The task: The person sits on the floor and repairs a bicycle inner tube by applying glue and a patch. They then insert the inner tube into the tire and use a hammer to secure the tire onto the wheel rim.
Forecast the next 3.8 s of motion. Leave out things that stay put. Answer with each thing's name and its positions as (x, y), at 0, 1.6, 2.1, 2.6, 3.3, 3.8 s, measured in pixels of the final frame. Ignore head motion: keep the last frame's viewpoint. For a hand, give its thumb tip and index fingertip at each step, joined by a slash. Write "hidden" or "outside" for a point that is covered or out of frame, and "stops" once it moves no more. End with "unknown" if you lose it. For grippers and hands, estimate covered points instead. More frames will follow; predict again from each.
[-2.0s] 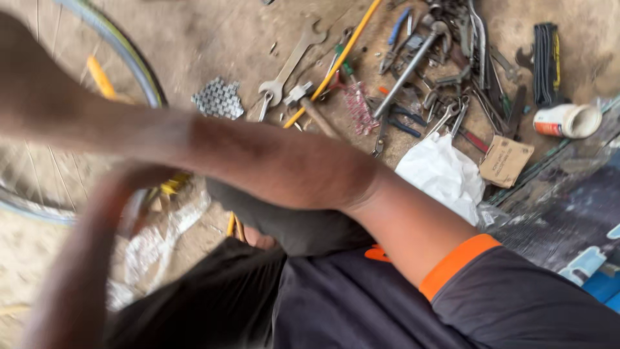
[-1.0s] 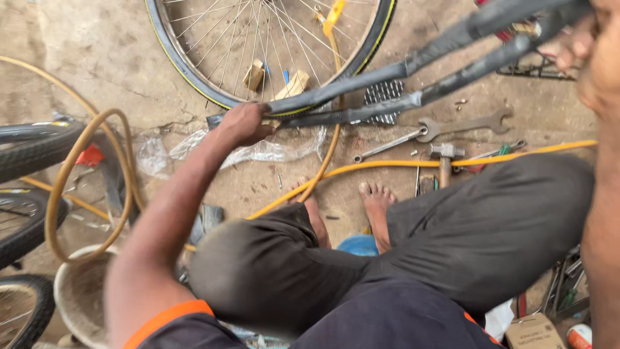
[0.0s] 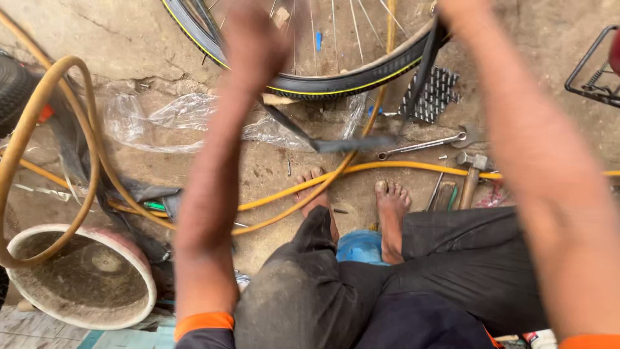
black rubber inner tube: (344, 144) (305, 127) (281, 121) (279, 123) (272, 96) (364, 77)
spoked bicycle wheel with yellow-striped tire: (310, 29) (345, 70) (339, 74) (339, 76) (348, 69) (342, 64)
right hand: (409, 1)/outside (356, 123)/(366, 128) (337, 109)/(332, 102) (318, 121)/(323, 121) (317, 113)/(321, 113) (323, 144)/(304, 139)

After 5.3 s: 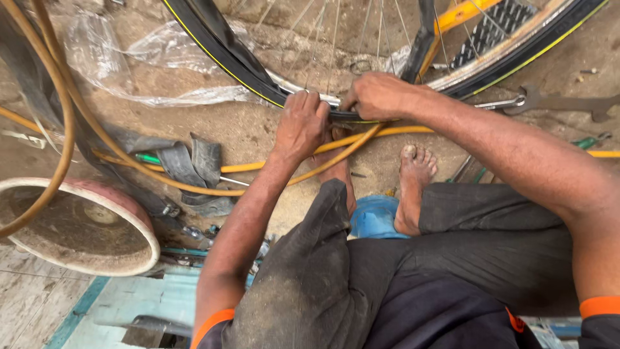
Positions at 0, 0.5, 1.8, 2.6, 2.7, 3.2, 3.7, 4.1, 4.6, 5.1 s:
black rubber inner tube: (418, 53) (419, 53) (422, 57) (412, 63) (411, 64) (406, 64) (407, 65) (408, 66) (413, 67) (417, 64)
spoked bicycle wheel with yellow-striped tire: (373, 29) (368, 27) (361, 26) (353, 33) stops
left hand: (326, 116)/(321, 110) (331, 121)/(332, 110) (333, 122)/(333, 115) (327, 115)/(327, 106) (327, 116)/(327, 108) (325, 115)/(323, 109) (324, 114)/(327, 106) (326, 114)/(328, 99) (334, 120)/(333, 100) (331, 117)/(335, 100)
right hand: (363, 106)/(343, 108) (336, 99)/(338, 93) (363, 124)/(348, 110) (353, 119)/(347, 115) (355, 120)/(347, 113) (352, 122)/(345, 117) (356, 124)/(350, 118) (354, 123)/(347, 113) (346, 128)/(341, 100) (357, 122)/(344, 96)

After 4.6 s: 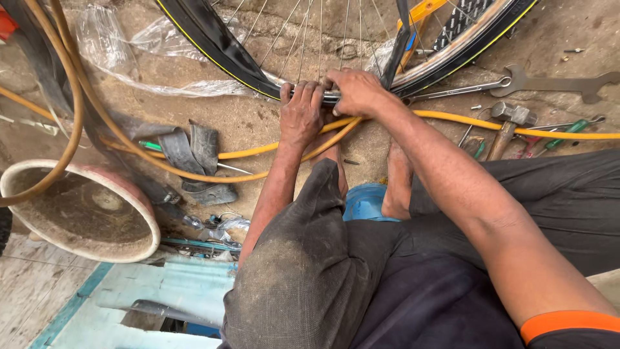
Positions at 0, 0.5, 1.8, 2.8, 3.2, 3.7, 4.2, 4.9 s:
black rubber inner tube: (398, 50) (402, 48) (402, 44) (407, 41) (411, 34) (410, 40) (417, 23) (404, 3)
spoked bicycle wheel with yellow-striped tire: (344, 24) (340, 24) (340, 17) (342, 11) outside outside outside outside
left hand: (325, 106)/(323, 85) (322, 103)/(325, 86) (325, 101)/(326, 92) (336, 114)/(331, 82) (336, 116)/(329, 83) (336, 120)/(326, 81) (338, 116)/(326, 76) (318, 102)/(311, 67)
right hand: (337, 114)/(332, 87) (347, 107)/(335, 83) (347, 104)/(342, 88) (350, 79)/(340, 76) (339, 81)/(334, 76) (341, 88)/(339, 80) (341, 79)/(345, 76) (328, 80)/(330, 77)

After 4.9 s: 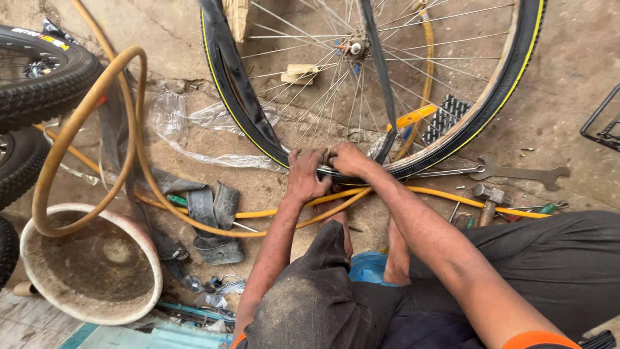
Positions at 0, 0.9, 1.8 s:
black rubber inner tube: (389, 114) (388, 126) (388, 128)
spoked bicycle wheel with yellow-striped tire: (363, 48) (357, 72) (359, 83)
left hand: (324, 174)/(322, 147) (311, 163)/(306, 138) (316, 166)/(305, 138)

